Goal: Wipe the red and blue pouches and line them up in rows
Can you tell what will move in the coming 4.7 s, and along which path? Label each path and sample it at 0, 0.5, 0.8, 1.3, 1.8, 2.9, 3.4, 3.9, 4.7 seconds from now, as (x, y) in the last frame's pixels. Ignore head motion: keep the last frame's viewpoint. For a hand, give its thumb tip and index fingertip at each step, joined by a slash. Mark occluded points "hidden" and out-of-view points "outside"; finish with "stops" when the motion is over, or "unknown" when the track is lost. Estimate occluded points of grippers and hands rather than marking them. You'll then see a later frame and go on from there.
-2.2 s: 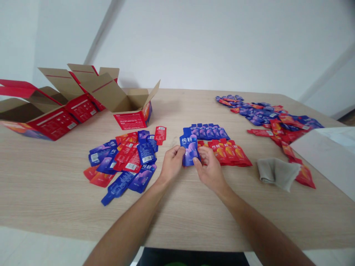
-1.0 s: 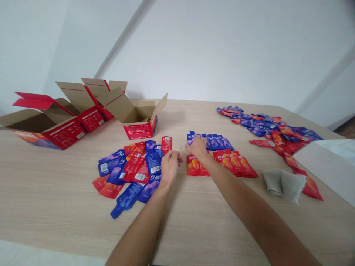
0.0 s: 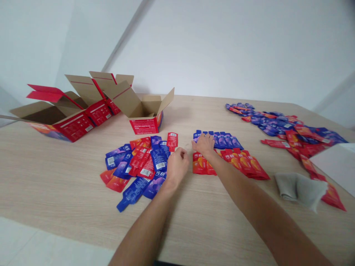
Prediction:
blue pouch: (159, 159) (155, 155) (158, 155) (178, 143) (208, 153) (208, 161) (205, 161) (196, 156) hidden
left hand: (185, 155)/(189, 155) (168, 158)/(167, 152) (171, 159)/(169, 152) (179, 152)/(179, 139) (206, 161)/(205, 158) (209, 161)/(207, 166) (201, 158)/(199, 162) (194, 153)/(193, 157) (191, 155)/(190, 153)
right hand: (194, 142)/(203, 136) (200, 156)/(199, 154) (208, 167)/(204, 164) (211, 164)/(206, 164) (212, 161)/(211, 167) (213, 162)/(214, 170) (210, 162)/(208, 164) (204, 161)/(203, 163) unknown

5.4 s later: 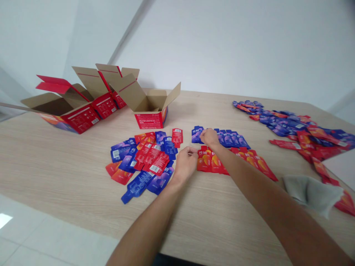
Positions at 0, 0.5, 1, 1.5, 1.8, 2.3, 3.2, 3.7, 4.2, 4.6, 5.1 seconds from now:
blue pouch: (170, 148) (170, 148) (170, 148) (170, 148) (170, 148) (168, 143) (175, 145) (177, 143) (206, 163) (213, 159) (213, 151)
left hand: (196, 155)/(198, 153) (196, 156)/(199, 154) (196, 156)/(200, 157) (196, 156)/(200, 157) (193, 156)/(199, 156) (178, 152)/(178, 147) (176, 155)/(173, 145) (187, 149)/(191, 144) (204, 149)/(202, 147) (208, 155)/(207, 159) (222, 165)/(215, 164)

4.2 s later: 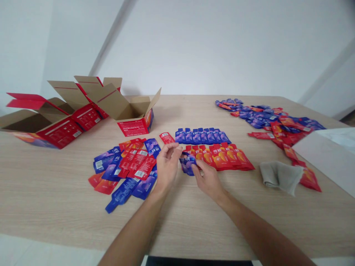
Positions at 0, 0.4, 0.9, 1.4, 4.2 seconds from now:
blue pouch: (187, 163) (194, 158) (193, 150) (197, 155) hidden
left hand: (180, 149)/(179, 147) (187, 154)/(187, 158) (198, 162)/(194, 162) (198, 173)/(196, 168) (181, 159)/(185, 157)
right hand: (193, 167)/(188, 165) (199, 158)/(195, 157) (197, 159)/(197, 165) (205, 155)/(203, 162) unknown

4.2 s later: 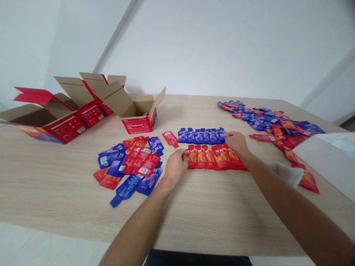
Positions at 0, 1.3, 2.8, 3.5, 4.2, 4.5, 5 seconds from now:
red pouch: (170, 139) (171, 151) (194, 149) (195, 157) (201, 162) (201, 162) (194, 167)
left hand: (184, 157)/(188, 156) (167, 158)/(174, 149) (200, 164)/(197, 166) (195, 160)/(193, 169) (193, 162)/(196, 160) (192, 160)/(194, 159) (193, 161)/(193, 163)

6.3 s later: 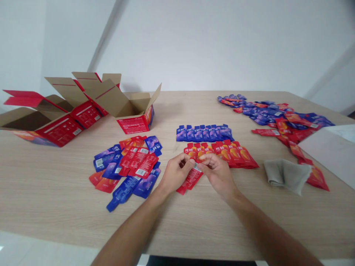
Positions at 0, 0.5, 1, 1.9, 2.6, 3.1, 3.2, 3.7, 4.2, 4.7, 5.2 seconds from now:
blue pouch: (226, 132) (226, 132) (226, 132) (226, 132) (226, 131) (224, 131) (223, 131) (221, 131) (219, 131) (225, 133) (225, 133)
red pouch: (191, 178) (189, 165) (182, 162) (182, 156) stops
blue pouch: (154, 144) (154, 144) (154, 144) (154, 144) (154, 144) (154, 144) (154, 144) (154, 144) (154, 144) (153, 144) (161, 147)
left hand: (193, 160)/(191, 166) (175, 150)/(178, 157) (181, 157)/(183, 155) (178, 158)/(181, 155) (178, 157)/(179, 155) (177, 158)/(179, 155) (178, 158)/(180, 155) (178, 159)/(180, 157) (173, 157)/(175, 155) (171, 153)/(164, 148) (163, 154)/(161, 151)
right hand: (196, 164)/(199, 159) (200, 161)/(198, 166) (191, 174)/(183, 164) (198, 168)/(191, 161) (224, 135)/(226, 135) (218, 129)/(230, 128) (218, 130)/(230, 127) (218, 132)/(227, 128) (216, 130)/(222, 125) (195, 159)/(190, 154) (196, 168)/(188, 165)

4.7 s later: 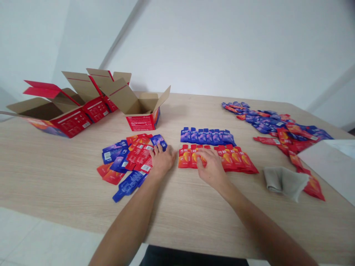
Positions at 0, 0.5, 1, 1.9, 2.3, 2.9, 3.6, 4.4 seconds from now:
blue pouch: (159, 142) (166, 146) (177, 145) (188, 176) (185, 179) (192, 181) (187, 177) (188, 161)
left hand: (175, 152)/(169, 147) (168, 152)/(166, 149) (168, 146)/(170, 148) (196, 159)/(192, 165) (195, 158)/(190, 166) (201, 161)/(193, 170) (192, 155)/(190, 165) (184, 146)/(184, 152)
right hand: (199, 159)/(194, 155) (200, 167)/(192, 164) (203, 163)/(199, 157) (197, 170)/(193, 163) (196, 169)/(193, 169) (201, 165)/(202, 157) (200, 171)/(192, 169) (196, 168)/(194, 170)

